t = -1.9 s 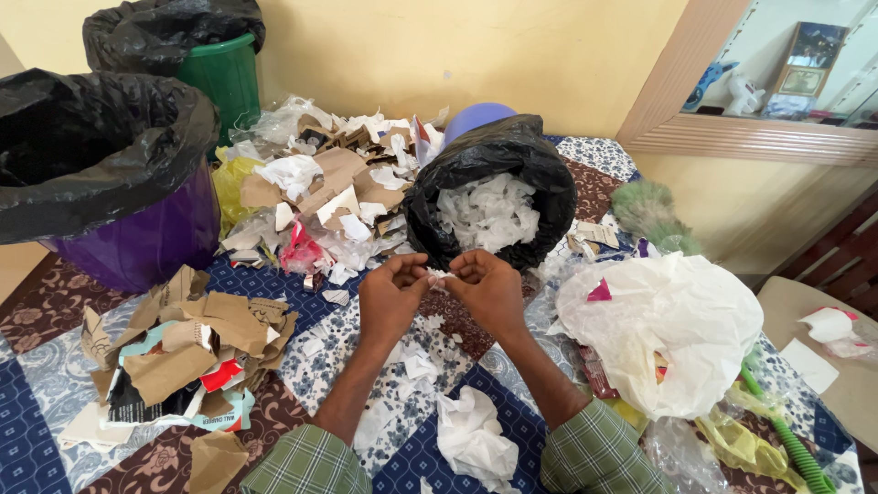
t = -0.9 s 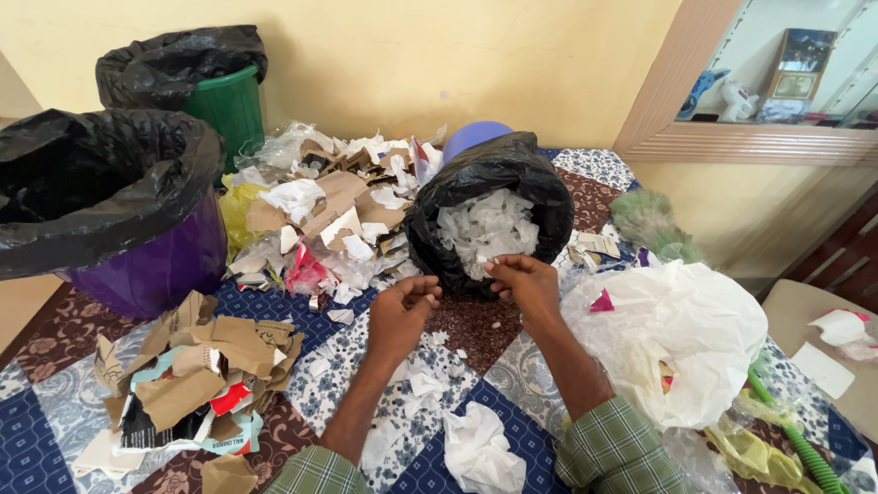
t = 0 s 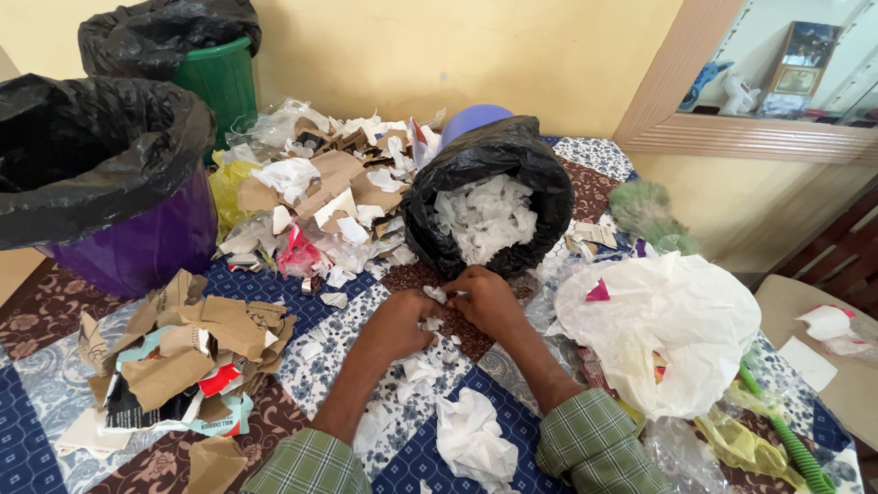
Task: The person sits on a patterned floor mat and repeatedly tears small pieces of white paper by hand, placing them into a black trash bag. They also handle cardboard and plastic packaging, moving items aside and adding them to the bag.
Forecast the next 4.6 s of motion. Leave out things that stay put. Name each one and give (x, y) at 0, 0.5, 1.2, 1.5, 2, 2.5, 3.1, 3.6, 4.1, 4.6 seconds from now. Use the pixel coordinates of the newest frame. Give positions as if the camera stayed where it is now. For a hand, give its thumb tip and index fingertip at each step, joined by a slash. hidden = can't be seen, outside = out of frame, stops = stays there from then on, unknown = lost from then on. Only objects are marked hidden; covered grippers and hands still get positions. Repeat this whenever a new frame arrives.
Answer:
small torn white paper piece: (436, 294) (435, 309) (457, 238) hidden hidden hidden hidden hidden hidden hidden
bunch of white paper scraps: (418, 368) (418, 368) (418, 368) (418, 368) (418, 368) (426, 360) (439, 329) (445, 321) (448, 328) (444, 320)
left hand: (434, 343)/(438, 318) (433, 308)/(434, 301) (449, 253)/(445, 227) (445, 260)/(438, 225) (439, 279)/(454, 272) (419, 379)/(414, 342) (429, 318)/(436, 306) (418, 313)/(429, 297) (442, 335)/(443, 317) (439, 331)/(439, 318)
right hand: (453, 302)/(446, 288) (442, 313)/(439, 302) (464, 236)/(453, 214) (464, 244)/(458, 211) (473, 249)/(475, 232) (457, 339)/(451, 327) (449, 337)/(443, 312) (469, 311)/(464, 294) (452, 320)/(453, 308) (464, 312)/(454, 302)

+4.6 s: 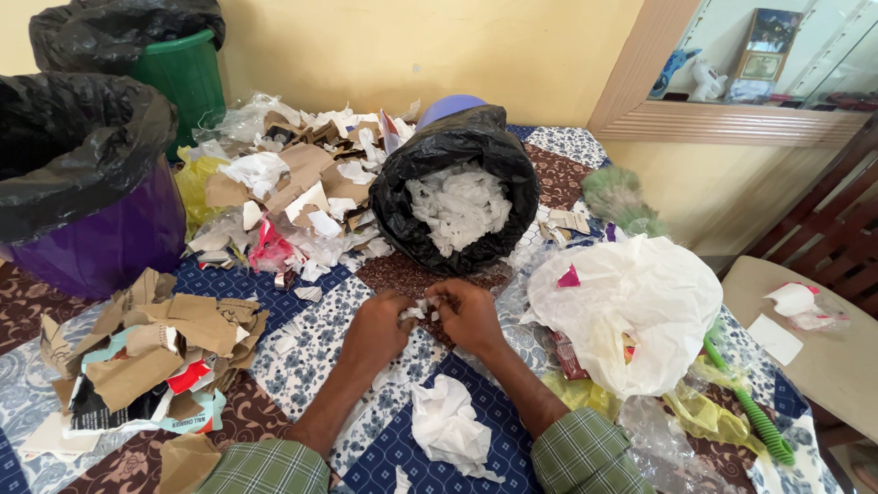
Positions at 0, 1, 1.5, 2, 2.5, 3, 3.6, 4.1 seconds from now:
large crumpled white tissue: (449, 424) (449, 424) (449, 424) (449, 424) (449, 424) (449, 424) (449, 424) (415, 322)
bunch of white paper scraps: (420, 310) (417, 311) (427, 299) (424, 297) (440, 237) (465, 215) hidden hidden
left hand: (416, 321)/(416, 308) (415, 315)/(413, 300) (427, 312)/(426, 302) (419, 298)/(422, 292) (412, 283)/(413, 266) (381, 281)/(383, 272) (388, 298)/(388, 289) (394, 298)/(395, 294)
right hand: (441, 302)/(430, 291) (426, 315)/(424, 297) (433, 300)/(431, 292) (427, 295)/(426, 285) (445, 239)/(450, 230) (467, 213)/(466, 203) (459, 430)/(427, 357) (423, 317)/(422, 282)

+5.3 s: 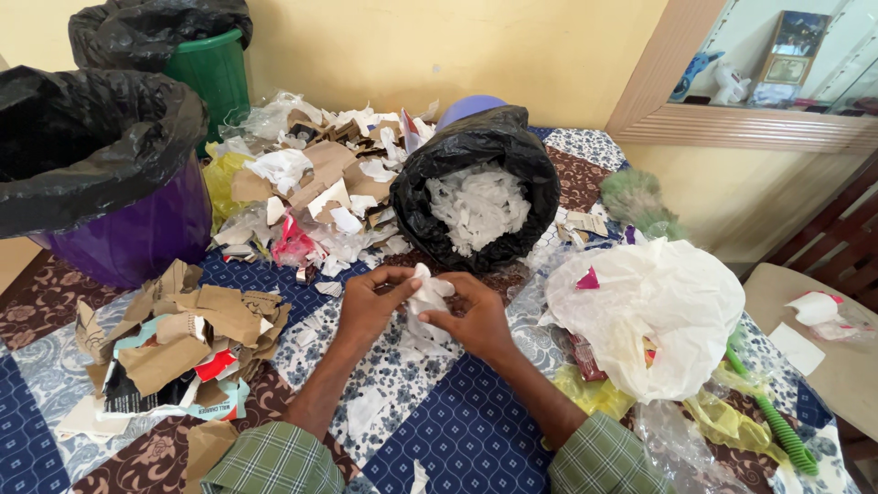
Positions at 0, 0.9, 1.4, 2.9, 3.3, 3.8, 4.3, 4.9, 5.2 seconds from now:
large crumpled white tissue: (429, 299) (427, 293) (443, 290) (421, 311) (418, 319) (431, 303) (433, 302) (428, 290) (423, 284)
left hand: (417, 284)/(417, 275) (416, 297)/(418, 287) (411, 364)/(420, 304) (406, 349)/(398, 317) (404, 330)/(403, 326) (368, 386)/(364, 371) (427, 319)/(425, 289) (425, 293)/(423, 287) (423, 296)/(420, 289)
right hand: (428, 311)/(432, 289) (427, 309)/(430, 290) (456, 296)/(448, 282) (420, 336)/(423, 308) (410, 341)/(416, 310) (437, 307)/(433, 291) (440, 307)/(432, 298) (435, 299)/(447, 291) (433, 293)/(437, 284)

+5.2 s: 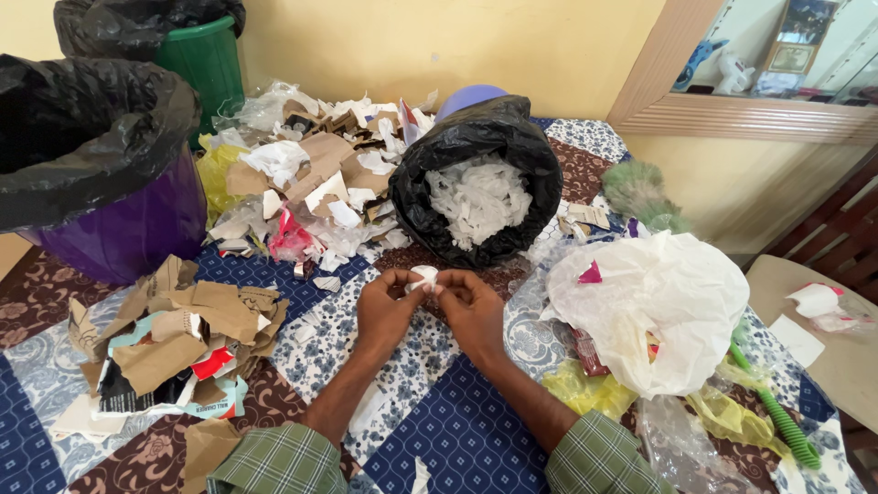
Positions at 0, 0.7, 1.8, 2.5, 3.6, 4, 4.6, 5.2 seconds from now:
large crumpled white tissue: (424, 279) (467, 197) hidden hidden hidden hidden hidden hidden
thin white tissue scrap: (368, 408) (368, 408) (366, 410) (464, 287) (478, 297) (464, 300) (441, 306) (441, 292)
left hand: (424, 290)/(420, 284) (414, 288)/(413, 264) (362, 265)/(368, 254) (415, 294)/(418, 287) (420, 301)/(423, 289) (424, 300)/(427, 289) (441, 301)/(438, 297) (433, 297)/(432, 297)
right hand: (434, 288)/(438, 279) (463, 200)/(467, 181) (370, 412)/(364, 407) (477, 279)/(467, 267) (491, 299)/(480, 291) (468, 299)/(466, 292) (444, 298)/(447, 291) (449, 289)/(449, 283)

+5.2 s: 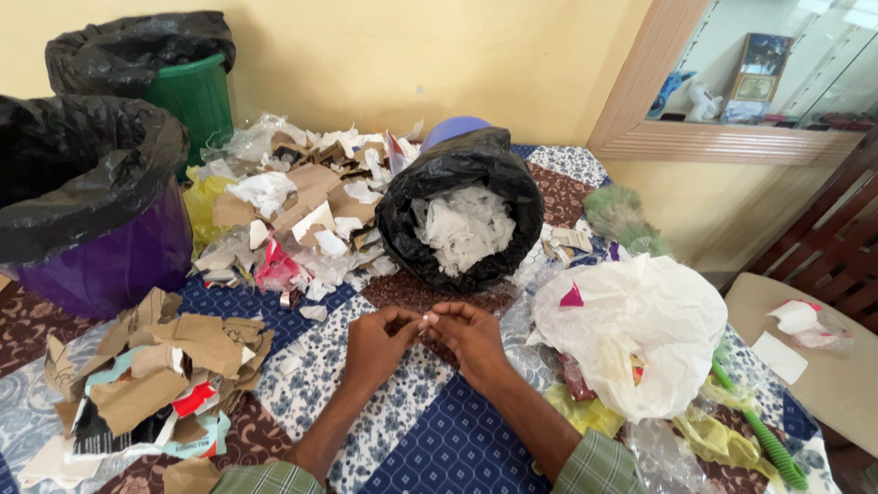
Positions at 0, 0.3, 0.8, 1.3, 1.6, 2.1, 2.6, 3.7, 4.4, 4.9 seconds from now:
blue bin with black liner: (460, 202) (460, 202) (460, 202) (460, 202) (460, 202) (460, 202) (460, 202) (496, 120) (562, 135) (557, 141)
thin white tissue scrap: (427, 321) (425, 327) (426, 320) (463, 248) (466, 230) hidden hidden hidden hidden hidden
left hand: (419, 326)/(418, 326) (424, 327)/(422, 321) (420, 329)/(424, 315) (420, 327)/(421, 312) (415, 327)/(418, 318) (415, 327)/(418, 317) (408, 325)/(409, 307) stops
right hand: (435, 318)/(434, 311) (433, 320)/(430, 316) (431, 318)/(430, 314) (464, 245)/(462, 245) (468, 220)/(464, 216) (477, 222)/(474, 217) (474, 283)/(472, 290) (519, 153)/(504, 159) (584, 124)/(574, 133) (538, 159)/(533, 160)

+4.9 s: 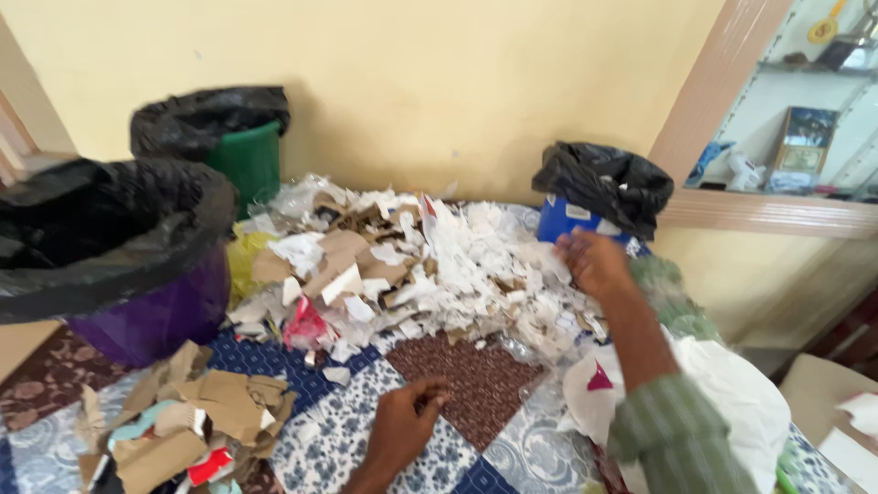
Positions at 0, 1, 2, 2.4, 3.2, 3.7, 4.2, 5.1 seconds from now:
purple bin with black liner: (121, 258) (121, 258) (115, 252) (214, 174) (514, 288) (500, 287) (509, 294) (504, 296)
left hand: (443, 400)/(441, 385) (118, 294)/(123, 294) (85, 287)/(73, 295) (169, 302)/(149, 292) (438, 309)/(422, 309) (417, 338)/(399, 320) (434, 355)/(423, 365) (424, 350)/(428, 378)
right hand: (578, 231)/(572, 231) (434, 397)/(435, 395) (434, 395)/(435, 394) (452, 368)/(443, 371) (510, 372)/(505, 374) (500, 368)/(497, 394) (501, 424)/(510, 435) (587, 369)/(595, 385)

